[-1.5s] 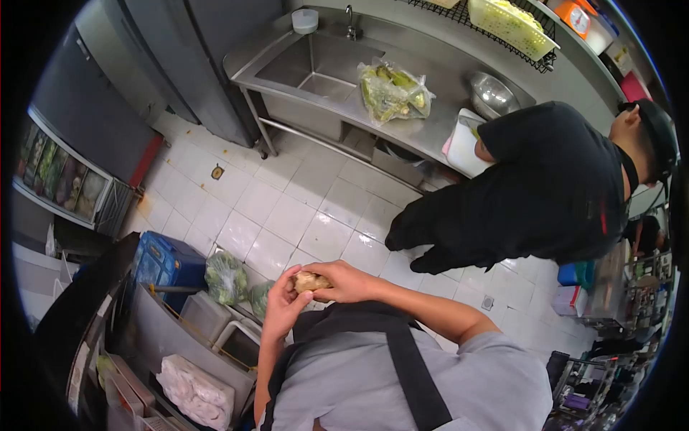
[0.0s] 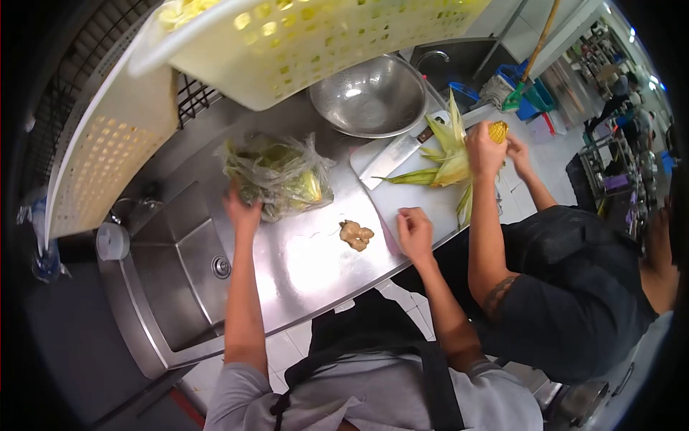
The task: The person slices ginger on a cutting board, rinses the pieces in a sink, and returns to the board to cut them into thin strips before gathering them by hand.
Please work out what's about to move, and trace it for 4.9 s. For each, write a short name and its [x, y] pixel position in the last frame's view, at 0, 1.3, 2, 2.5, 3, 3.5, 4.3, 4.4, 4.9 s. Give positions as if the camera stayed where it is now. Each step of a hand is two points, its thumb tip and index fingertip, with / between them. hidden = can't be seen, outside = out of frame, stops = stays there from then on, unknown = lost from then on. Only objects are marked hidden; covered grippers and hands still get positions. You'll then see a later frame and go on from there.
ginger root: [355, 235] [355, 235] [321, 249] [319, 251] [339, 247] [343, 245] [362, 246] stops
large kitchen knife with wooden handle: [401, 151] [401, 151] [401, 151] [401, 151] [375, 198] [407, 248] [385, 265] [385, 264] [367, 245]
white plastic cutting board: [415, 194] [417, 195] [384, 209] stops
clear plastic bag of corn: [278, 176] [262, 180] stops
green corn husk leaf: [411, 178] [411, 178] [374, 205] [475, 142] hidden hidden hidden hidden hidden
left hand: [254, 197]/[236, 179] [398, 261]/[399, 232] [326, 263]/[309, 235] [328, 263]/[310, 232] [345, 261]/[336, 230] [335, 247]/[338, 226] [366, 252]/[352, 249] stops
right hand: [402, 216]/[402, 211] [466, 169]/[475, 165] [396, 212]/[390, 192] [471, 147]/[475, 138] [401, 203]/[390, 182] [417, 254]/[421, 249] [395, 265]/[398, 261] [398, 264]/[400, 260] [376, 256]/[377, 243]

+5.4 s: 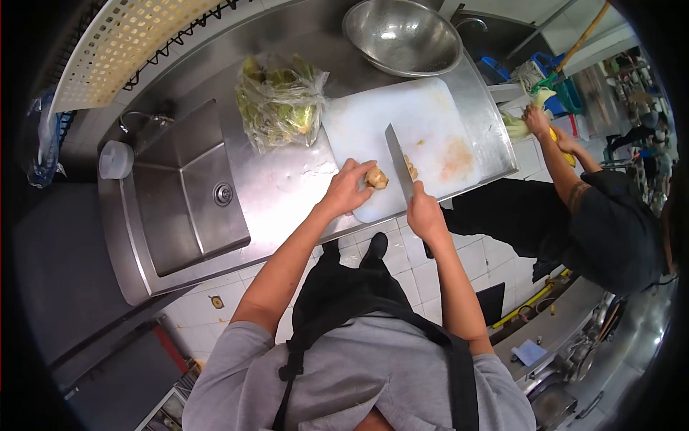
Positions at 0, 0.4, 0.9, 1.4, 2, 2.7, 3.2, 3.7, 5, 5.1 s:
ginger root: [376, 178] [377, 178] [365, 179] [367, 176] [367, 179] [362, 173] [362, 175] [362, 176] [356, 180] [356, 182]
large kitchen knife with wooden handle: [407, 186] [401, 203] [400, 194] [394, 189] [385, 188] [394, 206] [393, 191] [383, 183] [381, 201] [373, 189]
left hand: [368, 188]/[372, 164] [378, 186]/[373, 169] [365, 186]/[366, 170] [363, 184]/[368, 173] [365, 184]/[368, 170] [364, 173]/[359, 164] [364, 176]/[360, 168] [361, 178]/[360, 166] [356, 186]/[355, 172] [357, 189]/[358, 175]
right hand: [413, 202]/[416, 192] [413, 234]/[414, 219] [415, 219]/[414, 207] [403, 207]/[405, 198] [398, 209]/[397, 199] [409, 232]/[408, 223] [408, 218]/[406, 205] [394, 201]/[394, 192] [394, 225]/[393, 215] [385, 210]/[385, 199]

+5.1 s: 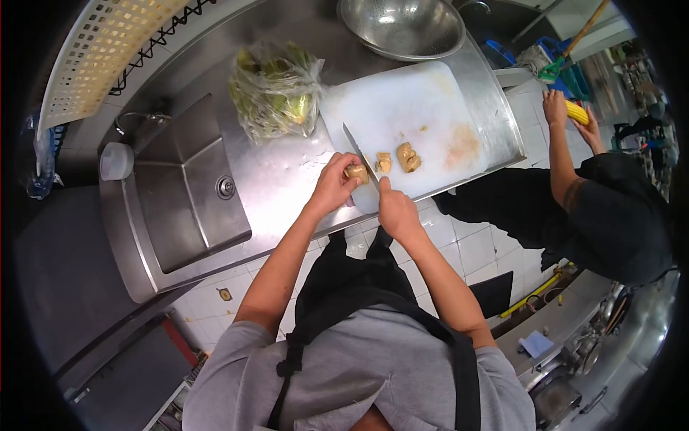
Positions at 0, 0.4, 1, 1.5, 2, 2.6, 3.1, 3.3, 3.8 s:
large kitchen knife with wooden handle: [375, 179] [393, 194] [371, 175] [410, 184] [376, 184] [382, 191] [387, 202] [386, 198] [387, 191]
right hand: [388, 201]/[387, 190] [414, 223]/[412, 210] [383, 197]/[383, 185] [418, 207]/[420, 195] [392, 205]/[389, 191] [395, 216]/[394, 204] [404, 228]/[403, 216] [402, 226]/[400, 213] [406, 215]/[403, 204]

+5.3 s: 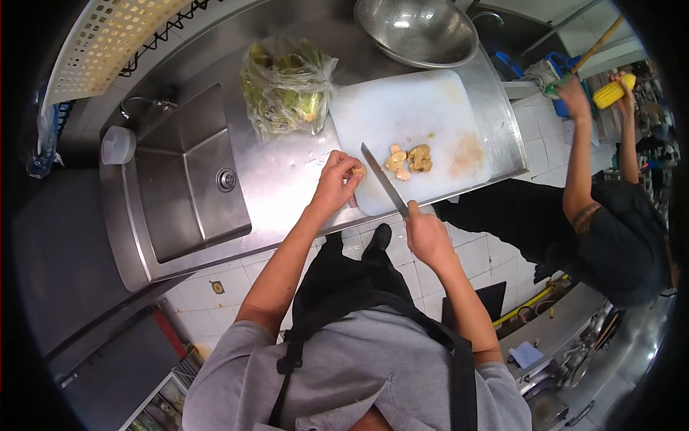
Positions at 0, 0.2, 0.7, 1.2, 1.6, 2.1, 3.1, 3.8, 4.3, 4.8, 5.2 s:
ginger root: [358, 171] [357, 170] [347, 172] [358, 171] [343, 151] [349, 121] [365, 160] [392, 154] [387, 171] [373, 170] [370, 173]
large kitchen knife with wooden handle: [398, 201] [394, 205] [397, 186] [391, 203] [400, 190] [452, 204] [400, 208] [413, 221] [415, 209] [405, 208] [401, 205]
left hand: [359, 175]/[359, 166] [359, 175]/[359, 166] [343, 180]/[342, 170] [361, 176]/[360, 165] [332, 149]/[347, 147] [397, 147]/[402, 127] [361, 168]/[360, 155] [382, 155]/[387, 144] [379, 175]/[383, 167] [371, 170]/[365, 169] [363, 170]/[366, 164]
right hand: [413, 224]/[414, 215] [411, 230]/[409, 219] [403, 199]/[407, 192] [406, 228]/[405, 215] [406, 202]/[411, 199] [451, 216]/[453, 216] [411, 234]/[416, 224] [420, 238]/[422, 232] [421, 228]/[426, 221] [418, 236]/[417, 222] [414, 227]/[416, 219]

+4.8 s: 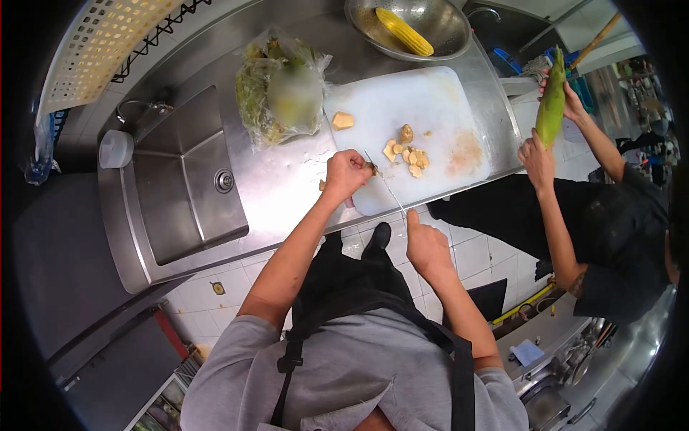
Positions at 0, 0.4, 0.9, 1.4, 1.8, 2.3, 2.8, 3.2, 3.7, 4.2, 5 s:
ginger root: [369, 169] [366, 173] [366, 174] [369, 176] [371, 177] [370, 180] [369, 184] [361, 187] [364, 189] [365, 188] [360, 184]
large kitchen knife with wooden handle: [402, 208] [398, 204] [394, 209] [399, 211] [406, 212] [389, 194] [395, 209] [385, 198] [396, 218] [383, 205] [402, 207]
left hand: [367, 170]/[361, 168] [359, 170]/[362, 163] [363, 173]/[360, 167] [363, 176]/[364, 170] [359, 172]/[364, 169] [364, 179]/[363, 175] [365, 180]/[364, 178] [356, 193]/[357, 182] [360, 183]/[356, 181] [358, 182]/[356, 182] [360, 193]/[361, 183]
right hand: [415, 236]/[414, 222] [411, 227]/[413, 218] [409, 237]/[409, 225] [418, 240]/[415, 226] [428, 237]/[424, 224] [404, 214]/[402, 204] [410, 232]/[409, 220] [398, 218]/[400, 210] [412, 244]/[412, 232] [397, 230]/[395, 218] [417, 232]/[417, 222]

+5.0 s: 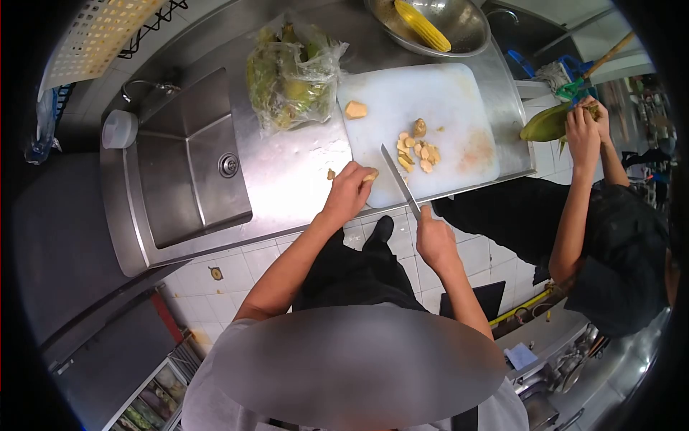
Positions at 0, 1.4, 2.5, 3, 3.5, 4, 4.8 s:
ginger root: [370, 176] [371, 169] [371, 147] [418, 121] [373, 170] stops
large kitchen knife with wooden handle: [411, 201] [396, 196] [413, 199] [414, 205] [410, 203] [393, 187] [405, 210]
left hand: [370, 185]/[372, 175] [367, 173]/[366, 169] [370, 153]/[371, 143] [413, 125]/[421, 114] [366, 175]/[372, 164] [365, 176]/[369, 166] [374, 179]/[370, 168]
right hand: [425, 228]/[425, 218] [411, 225]/[412, 212] [420, 214]/[422, 202] [419, 223]/[418, 219] [420, 226]/[425, 218] [402, 208]/[406, 200] [419, 236]/[420, 227]

